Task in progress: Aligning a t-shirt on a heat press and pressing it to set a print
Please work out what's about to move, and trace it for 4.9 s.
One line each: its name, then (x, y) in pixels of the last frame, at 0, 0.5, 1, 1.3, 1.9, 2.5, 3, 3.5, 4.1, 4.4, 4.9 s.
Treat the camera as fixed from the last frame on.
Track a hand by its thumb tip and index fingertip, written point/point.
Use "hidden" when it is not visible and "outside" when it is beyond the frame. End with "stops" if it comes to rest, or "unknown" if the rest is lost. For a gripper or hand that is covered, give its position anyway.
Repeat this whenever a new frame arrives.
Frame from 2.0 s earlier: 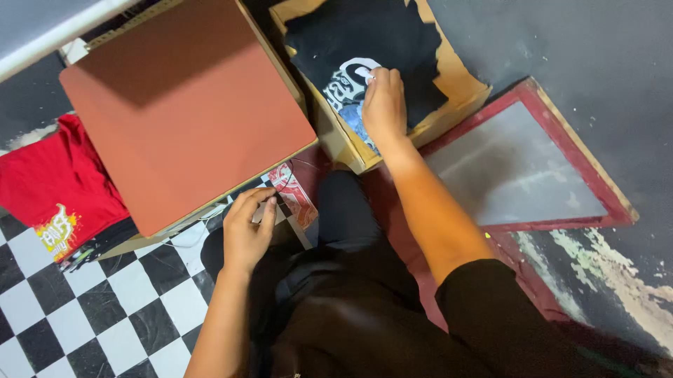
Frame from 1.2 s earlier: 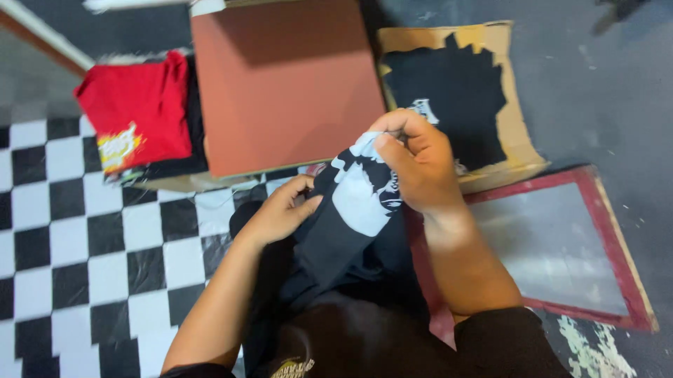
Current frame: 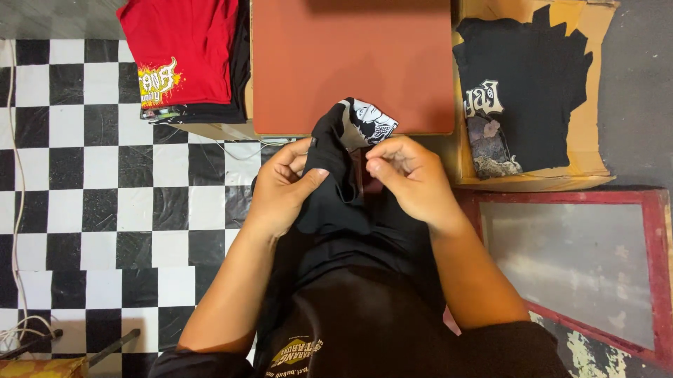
black t-shirt with white circular portrait print: (342, 158) (354, 161) (367, 174) (381, 178) (366, 173) (362, 164) (362, 168) (368, 169) (384, 186) (387, 188) (380, 194)
left hand: (324, 171)/(317, 141) (347, 180)/(341, 161) (355, 190)/(349, 147) (350, 182)/(334, 167) (315, 153)/(317, 150) (313, 154)/(312, 145) (327, 149)/(323, 139) (372, 184)/(376, 154) (356, 181)/(359, 155) (368, 193)/(356, 181) (365, 188)/(365, 175)
right hand: (374, 166)/(371, 156) (376, 162)/(370, 154) (379, 174)/(385, 169) (419, 154)/(422, 142) (410, 162)/(410, 144) (417, 158)/(416, 137) (399, 137)/(407, 133) (392, 155)/(385, 137) (412, 162)/(411, 140) (416, 166)/(412, 147) (396, 169)/(397, 164)

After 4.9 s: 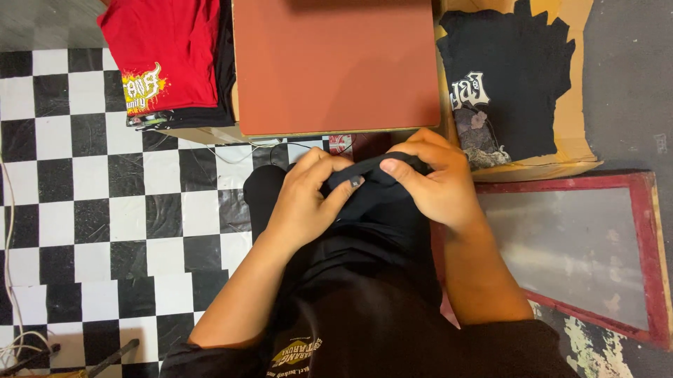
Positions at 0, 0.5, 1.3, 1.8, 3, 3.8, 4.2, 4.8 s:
black t-shirt with white circular portrait print: (370, 189) (363, 192) (356, 201) (358, 203) (358, 198) (359, 197) (358, 198) (344, 192)
left hand: (354, 184)/(354, 172) (347, 181)/(341, 159) (355, 193)/(349, 155) (349, 189)/(346, 156) (348, 172)/(352, 158) (352, 180)/(350, 144) (358, 183)/(352, 142) (313, 165)/(314, 150)
right hand: (385, 163)/(385, 158) (382, 168)/(377, 160) (365, 183)/(363, 170) (361, 195)/(363, 178) (371, 181)/(369, 178) (365, 174)/(362, 172) (364, 175)/(361, 176) (372, 204)/(372, 167)

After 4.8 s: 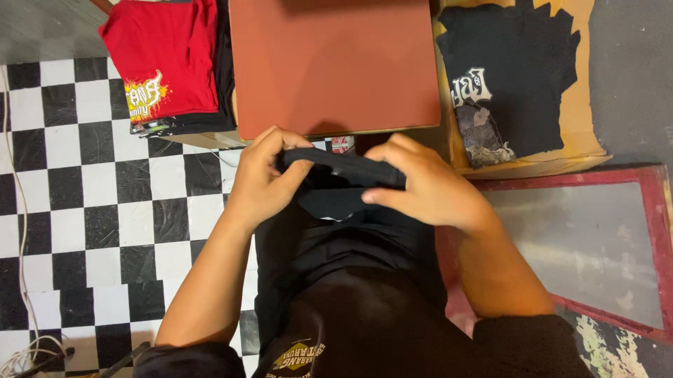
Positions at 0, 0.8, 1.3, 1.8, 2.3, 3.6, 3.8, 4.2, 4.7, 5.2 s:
black t-shirt with white circular portrait print: (342, 189) (344, 172) (340, 161) (335, 147) (328, 147) (337, 164) (338, 169) (336, 170) (334, 166) (330, 196)
left hand: (310, 163)/(310, 147) (262, 171)/(250, 175) (248, 182)/(227, 158) (215, 132)/(194, 124) (199, 93)/(189, 80) (252, 178)/(240, 179) (253, 185)/(239, 185) (242, 140)/(226, 118) (223, 142)/(224, 142) (179, 163)/(183, 164)
right hand: (370, 200)/(369, 163) (438, 155)/(440, 146) (447, 130)/(443, 121) (475, 94)/(478, 95) (468, 73)/(474, 71) (426, 162)/(441, 161) (427, 168)/(441, 166) (429, 124)/(438, 107) (446, 117)/(446, 113) (478, 148)/(472, 143)

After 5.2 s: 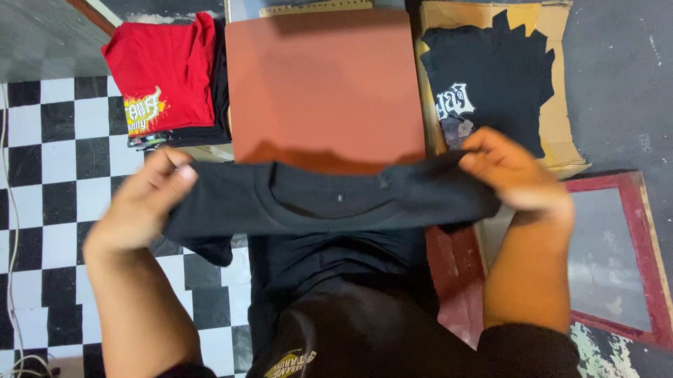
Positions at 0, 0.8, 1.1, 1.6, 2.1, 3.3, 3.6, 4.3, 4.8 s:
black t-shirt with white circular portrait print: (331, 208) (333, 161) (335, 169) (338, 196) (336, 193) (342, 193) (339, 149) (338, 169) (336, 166)
left hand: (189, 175)/(193, 175) (254, 181)/(240, 182) (256, 185)/(245, 182) (257, 219)/(246, 219) (247, 164)/(240, 168) (175, 132)/(183, 137) (186, 43)/(186, 44) (230, 142)/(226, 147) (223, 146)/(208, 140)
right hand: (469, 164)/(464, 161) (420, 159)/(432, 159) (419, 168)/(432, 166) (425, 205)/(434, 204) (425, 160)/(433, 160) (480, 128)/(475, 92) (476, 46)/(480, 4) (428, 135)/(438, 135) (443, 129)/(454, 118)

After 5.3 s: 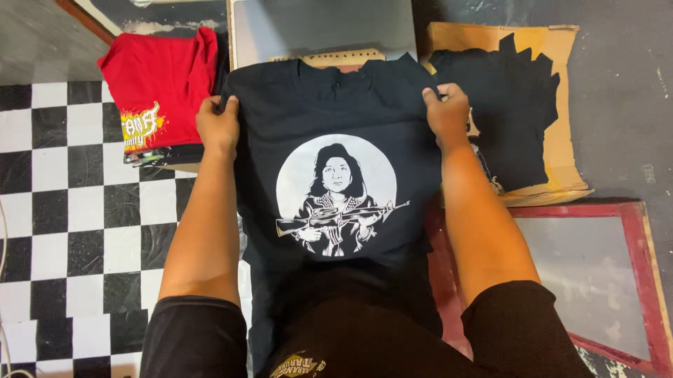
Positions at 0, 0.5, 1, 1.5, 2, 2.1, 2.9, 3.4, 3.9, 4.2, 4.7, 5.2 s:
black t-shirt with white circular portrait print: (336, 178) (338, 177) (340, 176) (346, 180) (340, 175) (340, 173) (340, 132) (342, 134) (339, 134) (342, 127) (335, 82) (335, 79)
left hand: (233, 97)/(225, 100) (225, 104)/(210, 114) (215, 154)/(222, 160) (225, 199)/(227, 206) (255, 209)/(248, 210) (255, 209)/(249, 211) (226, 182)/(226, 192) (233, 194)/(232, 197) (273, 212)/(237, 183) (271, 208)/(238, 182) (271, 157)/(239, 133) (271, 164)/(241, 140)
right hand: (423, 92)/(433, 91) (443, 90)/(454, 95) (460, 144)/(462, 155) (471, 162)/(476, 163) (415, 200)/(424, 191) (415, 197)/(424, 189) (435, 180)/(451, 169) (440, 184)/(459, 166) (408, 203)/(434, 169) (415, 203)/(438, 178) (411, 142)/(432, 122) (412, 143)/(428, 129)

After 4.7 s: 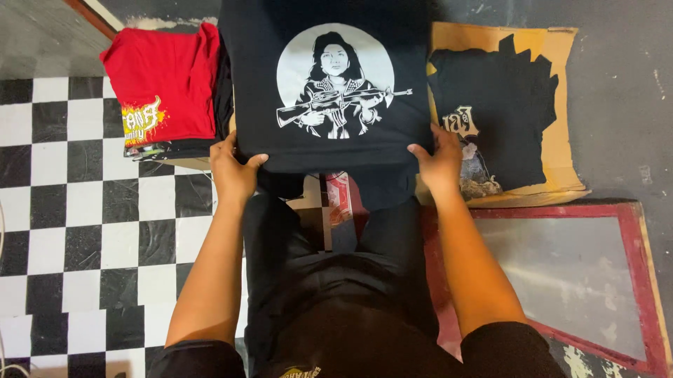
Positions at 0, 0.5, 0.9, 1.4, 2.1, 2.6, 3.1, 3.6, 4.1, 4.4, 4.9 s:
left hand: (268, 159)/(237, 134) (268, 166)/(239, 141) (321, 156)/(308, 122) (281, 159)/(264, 135) (312, 169)/(297, 139) (315, 180)/(295, 147) (334, 186)/(319, 145) (345, 124)/(332, 71) outside unknown
right hand: (408, 146)/(428, 127) (408, 147)/(424, 134) (351, 166)/(366, 125) (388, 161)/(405, 130) (363, 169)/(369, 134) (364, 176)/(372, 142) (355, 175)/(360, 145) (370, 119)/(369, 77) outside unknown

